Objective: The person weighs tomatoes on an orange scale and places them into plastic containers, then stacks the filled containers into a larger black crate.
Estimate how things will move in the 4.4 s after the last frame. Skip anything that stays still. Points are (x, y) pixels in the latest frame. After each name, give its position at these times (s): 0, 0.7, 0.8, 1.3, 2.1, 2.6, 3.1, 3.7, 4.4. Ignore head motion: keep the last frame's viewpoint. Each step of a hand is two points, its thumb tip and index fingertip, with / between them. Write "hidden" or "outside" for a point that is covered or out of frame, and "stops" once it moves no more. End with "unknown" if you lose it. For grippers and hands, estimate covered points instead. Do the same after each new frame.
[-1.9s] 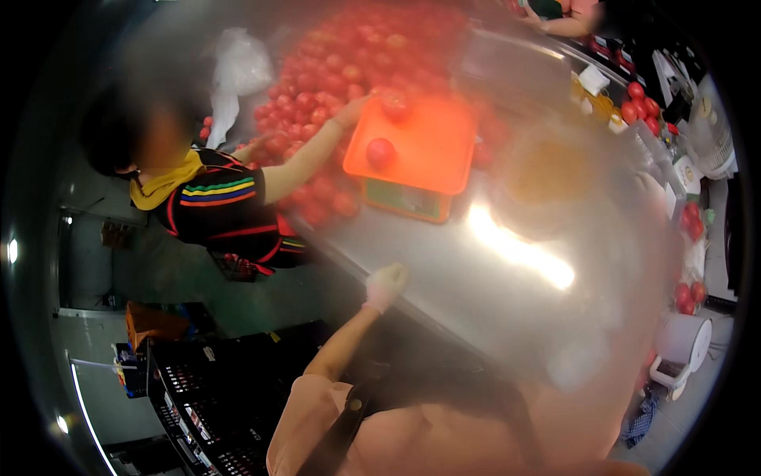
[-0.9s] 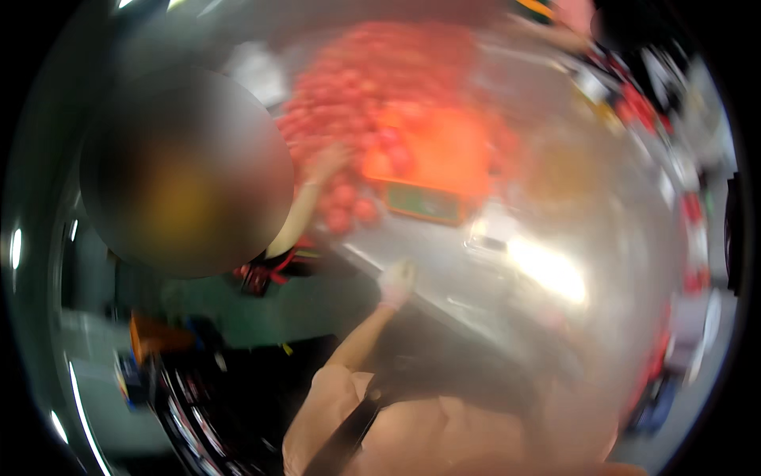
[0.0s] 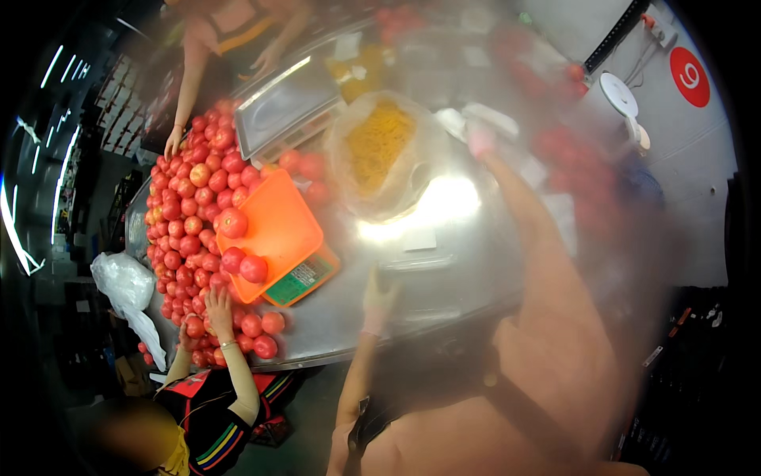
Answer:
clear plastic clamshell container: (419, 271) (426, 261) (426, 261) (426, 261) (427, 264) (420, 263) (387, 270) (362, 274) (362, 274)
red tomato: (265, 346) (265, 346) (265, 346) (265, 346) (265, 346) (265, 330) (265, 319) (264, 316) (237, 264)
white padding sheet: (453, 124) (477, 111) (485, 102) (488, 139) (416, 304) (393, 303) (342, 318) stops
left hand: (392, 283)/(373, 263) (377, 303)/(356, 289) (377, 305)/(358, 291) (382, 305)/(364, 291) (399, 288)/(387, 275) (285, 318)/(264, 320) (285, 313)/(263, 309) (288, 314)/(262, 307) (270, 255)/(240, 248)
right hand: (467, 129)/(468, 128) (483, 115)/(480, 114) (489, 113)/(488, 113) (494, 102)/(488, 102) (430, 289)/(429, 282) (415, 277)/(418, 275) (360, 309)/(357, 304) (408, 257)/(406, 245) (267, 205)/(244, 189)

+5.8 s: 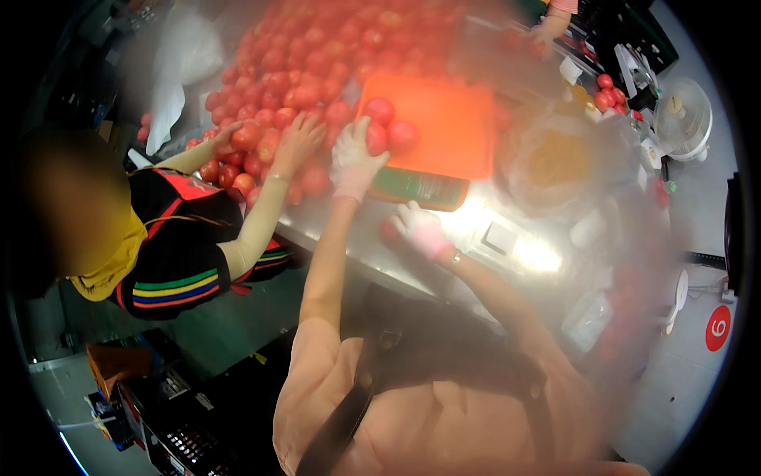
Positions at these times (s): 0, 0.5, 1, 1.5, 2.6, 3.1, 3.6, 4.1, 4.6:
clear plastic clamshell container: (487, 256) (487, 256) (485, 268) (482, 265) (491, 262) (491, 262) (491, 262) (476, 268) (474, 283)
red tomato: (403, 137) (403, 137) (403, 137) (403, 137) (403, 137) (478, 198) (495, 323) (487, 315) hidden
red tomato: (379, 113) (379, 113) (379, 113) (379, 113) (382, 110) (406, 120) (513, 307) (498, 294) hidden
red tomato: (375, 138) (475, 246) (466, 276) (458, 275) (470, 269) (470, 269) (470, 269) (470, 269) hidden
left hand: (385, 152)/(365, 118) (459, 267)/(456, 221) (454, 278)/(458, 251) (457, 258)/(466, 234) (385, 130)/(383, 100) (411, 135)/(401, 107) (503, 312)/(523, 302) (477, 276)/(482, 265) (447, 295)/(454, 279)
right hand: (392, 223)/(397, 214) (483, 255)/(489, 232) (468, 287)/(482, 264) (469, 286)/(472, 258) (455, 220)/(467, 194) (466, 215)/(477, 181) (493, 333)/(501, 323) (535, 294)/(528, 276) (491, 329)/(497, 315)

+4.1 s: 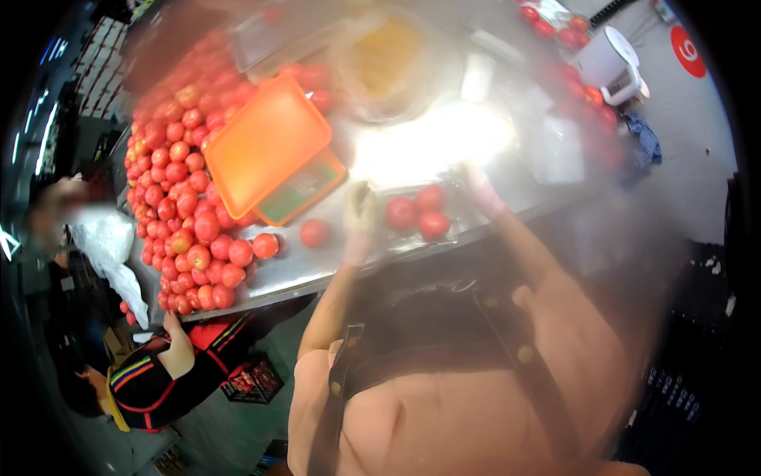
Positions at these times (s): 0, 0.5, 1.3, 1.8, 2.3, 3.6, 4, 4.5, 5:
clear plastic clamshell container: (414, 200) (422, 213) (412, 203) (424, 187) (420, 193) outside outside hidden hidden
red tomato: (315, 233) (315, 233) (269, 252) (304, 264) stops
left hand: (381, 203)/(378, 190) (387, 243)/(385, 226) (310, 248)/(302, 237) (399, 198)/(372, 171) (381, 202)/(384, 202) outside outside (280, 408)/(267, 404) (382, 275)/(379, 276)
right hand: (460, 163)/(442, 156) (462, 235)/(458, 216) (393, 81)/(397, 79) (401, 64)/(402, 67) (425, 168)/(429, 174) (401, 264)/(377, 256) (407, 266)/(385, 257) (419, 179)/(412, 168) (477, 29)/(476, 28)

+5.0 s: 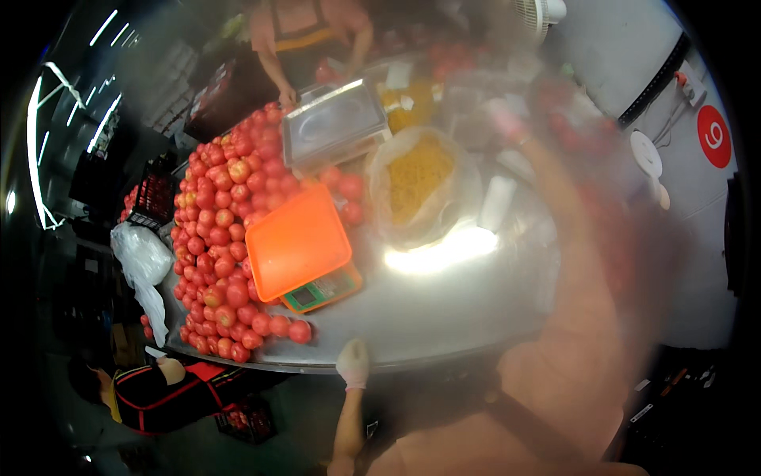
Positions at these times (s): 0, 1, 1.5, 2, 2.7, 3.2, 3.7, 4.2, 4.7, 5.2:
clear plastic clamshell container: (478, 109) (414, 325) (426, 307) (427, 297) (427, 297) (427, 297) (427, 297) (427, 299) (408, 309) (405, 313)
white padding sheet: (497, 202) (497, 202) (495, 197) (507, 177) (465, 194) (510, 171) (433, 315) (433, 316) (405, 323) hidden
stack of white padding sheets: (497, 202) (497, 202) (495, 196) (506, 177) (465, 194) (466, 218) (502, 191) stops
left hand: (361, 344)/(359, 344) (365, 328)/(364, 320) (389, 314)/(366, 298) (382, 321)/(363, 307) (449, 233)/(443, 219) (453, 228)/(455, 227) (368, 306)/(355, 295) (399, 316)/(388, 299) (377, 308)/(366, 298) (305, 325)/(280, 323)
right hand: (473, 117)/(473, 113) (473, 255)/(466, 251) (492, 196)/(494, 196) (508, 171)/(505, 170) (472, 219)/(472, 215) (527, 179)/(527, 173) (447, 293)/(434, 288) (442, 285)/(440, 280) (422, 312)/(414, 312) (383, 319)/(378, 312)

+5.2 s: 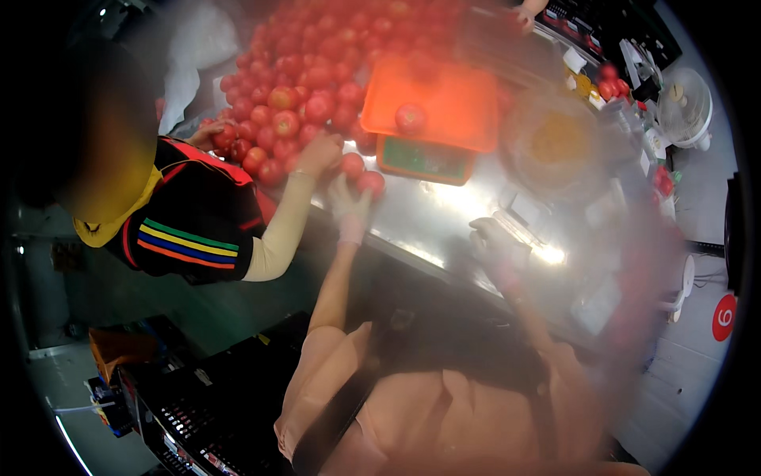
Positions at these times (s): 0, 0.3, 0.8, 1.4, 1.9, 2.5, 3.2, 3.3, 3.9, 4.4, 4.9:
red tomato: (410, 119) (410, 119) (410, 119) (410, 119) (412, 111) (472, 142) (503, 269) (501, 268) hidden hidden hidden
red tomato: hidden hidden (386, 90) (386, 90) (390, 89) (416, 116) (482, 257) (481, 257) hidden hidden hidden
red tomato: hidden (420, 74) (420, 74) (420, 74) (420, 74) (420, 74) (420, 74) (420, 74) (420, 74) (494, 152) (501, 207)
left hand: (371, 191)/(344, 174) (389, 193)/(365, 171) (385, 194)/(365, 173) (478, 244)/(476, 216) (390, 105)/(382, 74) (398, 98)/(426, 106) (474, 268)/(495, 247) (473, 271)/(493, 248) (489, 287)/(506, 267) (493, 284)/(512, 266) (488, 282)/(505, 271)
right hand: (475, 236)/(475, 227) (464, 238)/(463, 231) (496, 240)/(496, 234) (490, 230)/(496, 228) (408, 138)/(405, 105) (496, 134)/(459, 132) (498, 280)/(511, 257) (498, 279)/(510, 257) (450, 129)/(468, 98) (490, 148)/(491, 131) (506, 262)/(513, 243)

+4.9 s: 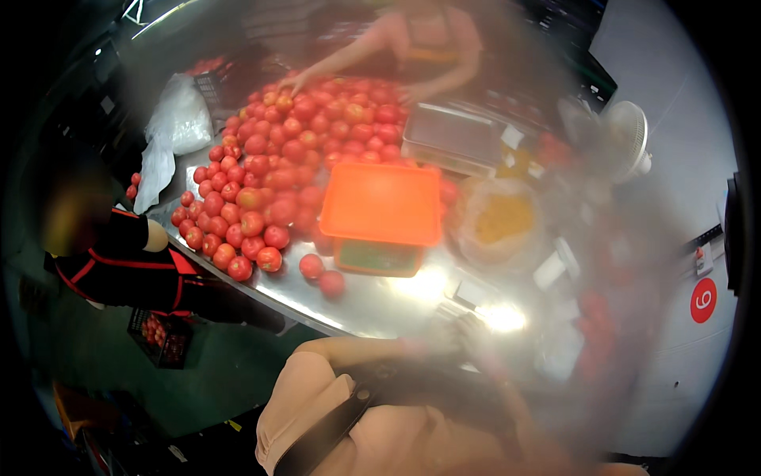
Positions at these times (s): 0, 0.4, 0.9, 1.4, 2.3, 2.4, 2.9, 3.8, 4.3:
clear plastic clamshell container: (461, 321) (458, 330) (453, 333) (454, 317) (454, 317) (454, 317) (454, 317) (486, 472) outside
red tomato: (456, 292) (464, 329) hidden hidden hidden hidden hidden hidden hidden
yellow rubber band: hidden hidden hidden hidden (498, 224) (461, 267) (463, 286) hidden hidden
left hand: (453, 361)/(467, 348) (425, 304)/(423, 304) (412, 342)/(417, 330) (426, 305)/(420, 284) (437, 282)/(423, 255) (452, 279)/(449, 263) (427, 291)/(426, 275) (451, 356)/(467, 348) (429, 352)/(437, 349)
right hand: (467, 339)/(471, 321) (512, 322)/(494, 315) (467, 364)/(465, 366) (493, 221)/(498, 223) (496, 223)/(495, 223) (473, 263)/(472, 264) (493, 298)/(492, 294) outside outside

